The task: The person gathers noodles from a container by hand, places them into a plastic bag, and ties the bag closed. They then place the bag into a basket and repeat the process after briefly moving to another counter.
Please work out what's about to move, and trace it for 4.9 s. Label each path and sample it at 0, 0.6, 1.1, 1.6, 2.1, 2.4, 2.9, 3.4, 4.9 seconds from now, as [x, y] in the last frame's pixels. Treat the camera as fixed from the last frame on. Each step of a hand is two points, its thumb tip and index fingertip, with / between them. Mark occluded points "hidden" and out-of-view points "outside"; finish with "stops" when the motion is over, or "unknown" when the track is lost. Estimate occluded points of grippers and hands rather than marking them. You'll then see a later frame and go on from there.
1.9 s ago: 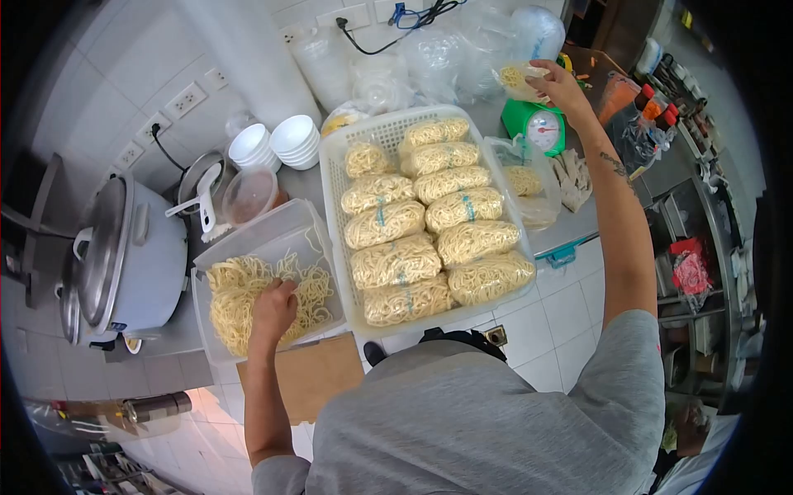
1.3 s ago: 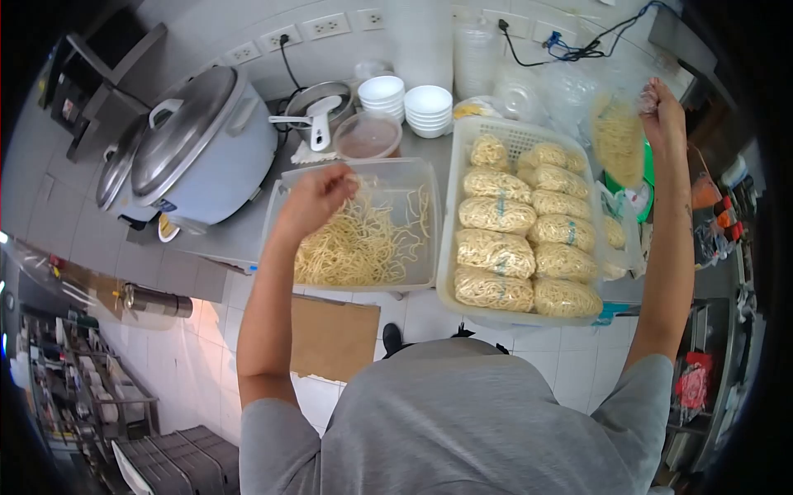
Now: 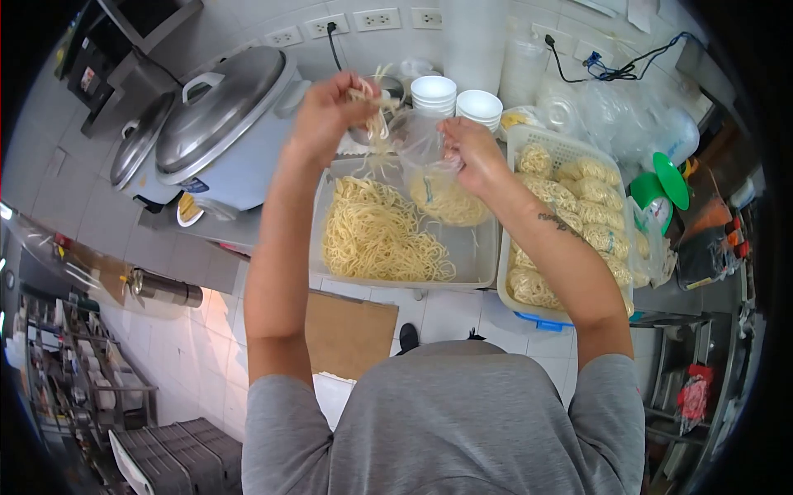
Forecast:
clear plastic bag of noodles: [442, 183] [434, 209] [435, 209] [600, 115] [676, 176] [667, 174] [667, 174] [677, 173] [167, 368]
small bunch of noodles: [375, 111] [454, 144] hidden hidden hidden hidden hidden hidden hidden
left hand: [374, 107]/[376, 94] [448, 138]/[453, 126] [436, 165]/[439, 160] [447, 246]/[446, 226] [441, 258]/[444, 246] [440, 253]/[447, 248] [433, 249]/[436, 248] [409, 225]/[409, 224] [147, 360]/[150, 353]
right hand: [446, 122]/[439, 127] [452, 159]/[443, 166] [447, 154]/[442, 159] [653, 74]/[648, 62] [691, 157]/[689, 153] [674, 166]/[675, 160] [668, 168]/[678, 161] [700, 145]/[695, 140] [130, 329]/[133, 333]

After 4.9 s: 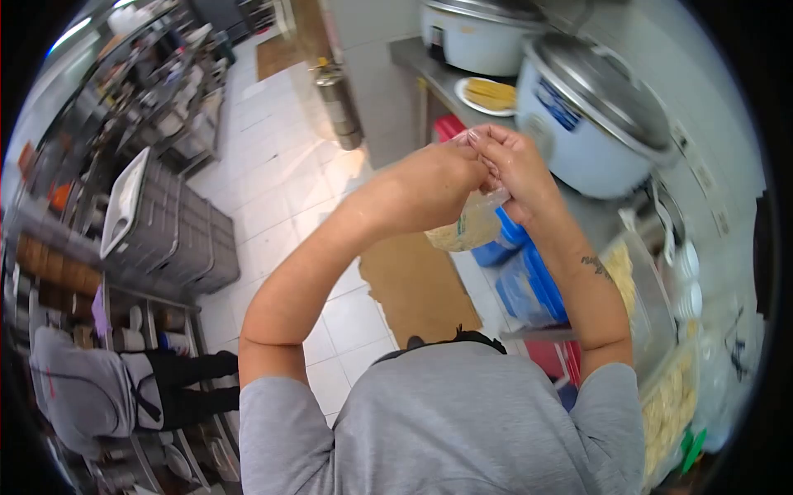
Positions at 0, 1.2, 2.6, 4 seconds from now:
clear plastic bag of noodles: [468, 223] [231, 87] [251, 50] [223, 89]
left hand: [458, 184]/[478, 188] [230, 94]/[228, 93] [243, 53]/[244, 54] [217, 86]/[222, 85]
right hand: [469, 132]/[459, 136] [231, 79]/[230, 84] [259, 48]/[259, 47] [229, 91]/[228, 89]

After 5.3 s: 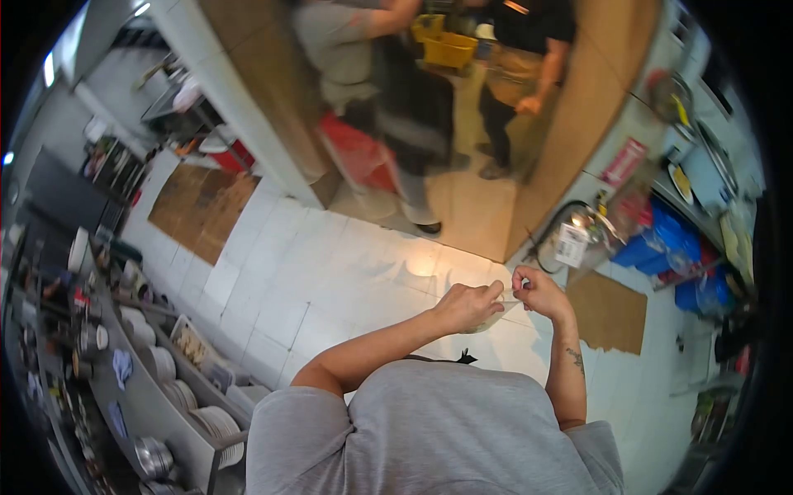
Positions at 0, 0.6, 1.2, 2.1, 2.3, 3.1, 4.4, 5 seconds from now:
clear plastic bag of noodles: [493, 309] [267, 232] [211, 180] [220, 207] [246, 266] [498, 435] [734, 331] hidden
left hand: [500, 310]/[494, 293] [261, 231]/[260, 230] [203, 181]/[206, 177] [222, 206]/[230, 206] [249, 265]/[251, 260] [471, 448]/[486, 450] [734, 305]/[734, 304] [741, 252]/[740, 250]
right hand: [517, 294]/[520, 290] [266, 226]/[261, 213] [207, 192]/[210, 187] [216, 203]/[226, 200] [250, 267]/[253, 267] [496, 457]/[491, 455] [741, 338]/[739, 336] unknown

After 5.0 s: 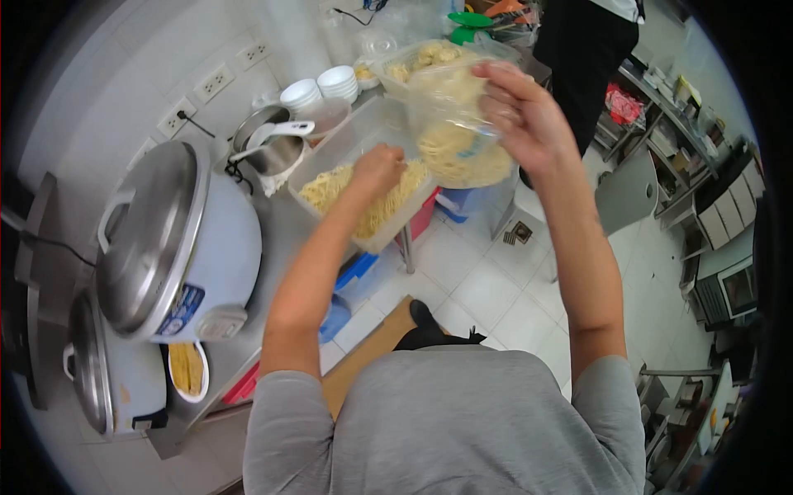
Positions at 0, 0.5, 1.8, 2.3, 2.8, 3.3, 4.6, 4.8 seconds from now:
clear plastic bag of noodles: [461, 139] [383, 120] [396, 116] [404, 112] [399, 132] [401, 101] [392, 103] [404, 97]
left hand: [402, 167]/[397, 163] [391, 137]/[391, 138] [396, 90]/[389, 87] [390, 105]/[383, 103] [391, 99]/[384, 103] [428, 106]/[384, 85] [361, 83]/[381, 104] [370, 74]/[369, 84]
right hand: [492, 68]/[484, 73] [388, 87]/[390, 91] [394, 84]/[386, 83] [413, 81]/[407, 75] [392, 121]/[388, 118] [407, 78]/[398, 81] [393, 101]/[373, 96] [405, 99]/[388, 84]

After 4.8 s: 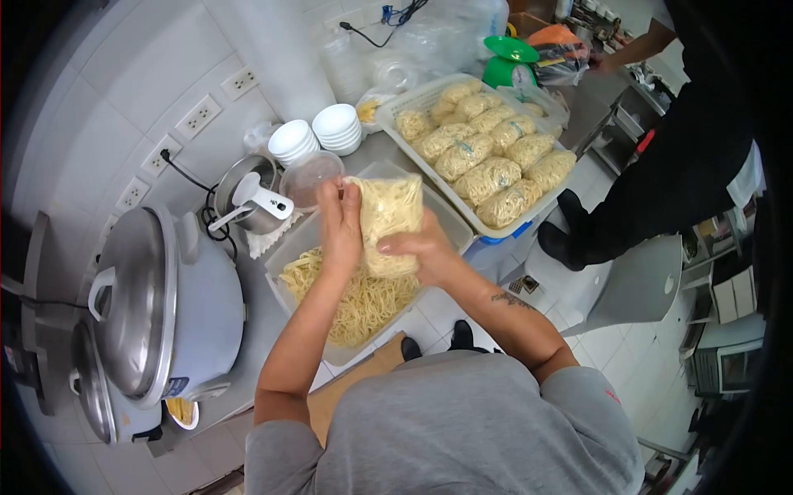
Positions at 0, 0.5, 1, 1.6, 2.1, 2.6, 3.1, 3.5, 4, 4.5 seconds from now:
clear plastic bag of noodles: [389, 223] [503, 103] [541, 67] hidden hidden hidden hidden hidden hidden hidden
large clear bag holding noodle portions: [540, 104] [540, 104] [540, 104] [532, 99] [533, 100] [527, 100] [534, 96] [533, 89] stops
left hand: [345, 185]/[353, 178] [529, 132]/[489, 92] [550, 86]/[529, 54] [526, 99]/[521, 95] [520, 100]/[519, 99] [524, 105]/[523, 106] [522, 108]/[524, 108] [451, 93]/[452, 88] [377, 174]/[376, 170] [383, 224]/[379, 216]
right hand: [384, 245]/[371, 199] [493, 137]/[515, 76] [535, 80]/[531, 70] [521, 61]/[518, 60] [510, 70]/[506, 66] [511, 62]/[506, 60] [521, 47]/[513, 41] [431, 74]/[432, 71] [417, 45]/[425, 48] [444, 69]/[447, 66]

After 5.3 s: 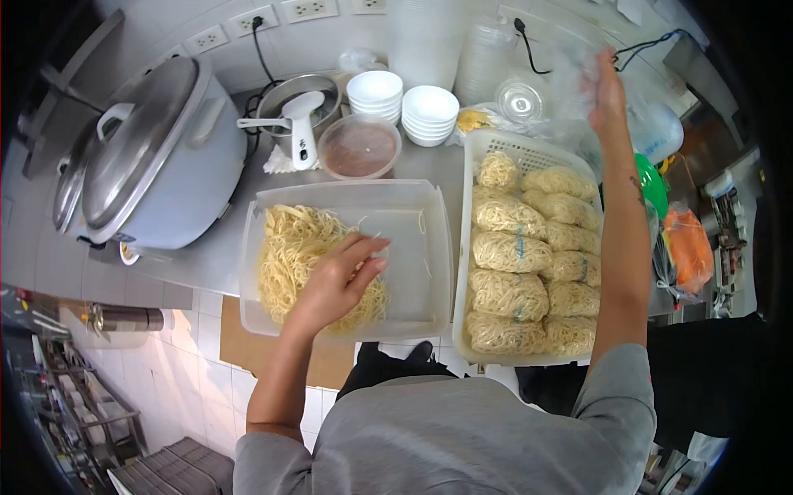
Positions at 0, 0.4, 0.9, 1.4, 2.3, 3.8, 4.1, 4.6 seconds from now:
small clear plastic bag: [575, 77] [375, 235] [347, 233] [391, 296] [396, 229] [386, 233] [372, 248] [351, 264]
large handful of noodles: hidden hidden hidden [316, 272] [354, 284] [364, 255] [370, 271] [346, 224]
left hand: [383, 265]/[384, 243] [353, 202]/[362, 180] [320, 281]/[318, 274] [301, 269]/[318, 246] [345, 294]/[366, 271] [355, 267]/[378, 242] [360, 283]/[356, 251] [344, 236]/[351, 223]
right hand: [597, 52]/[583, 50] [422, 174]/[419, 175] [362, 230]/[364, 226] [405, 282]/[410, 284] [416, 213]/[435, 204] [398, 217]/[402, 211] [397, 207]/[404, 200] [352, 206]/[353, 195]

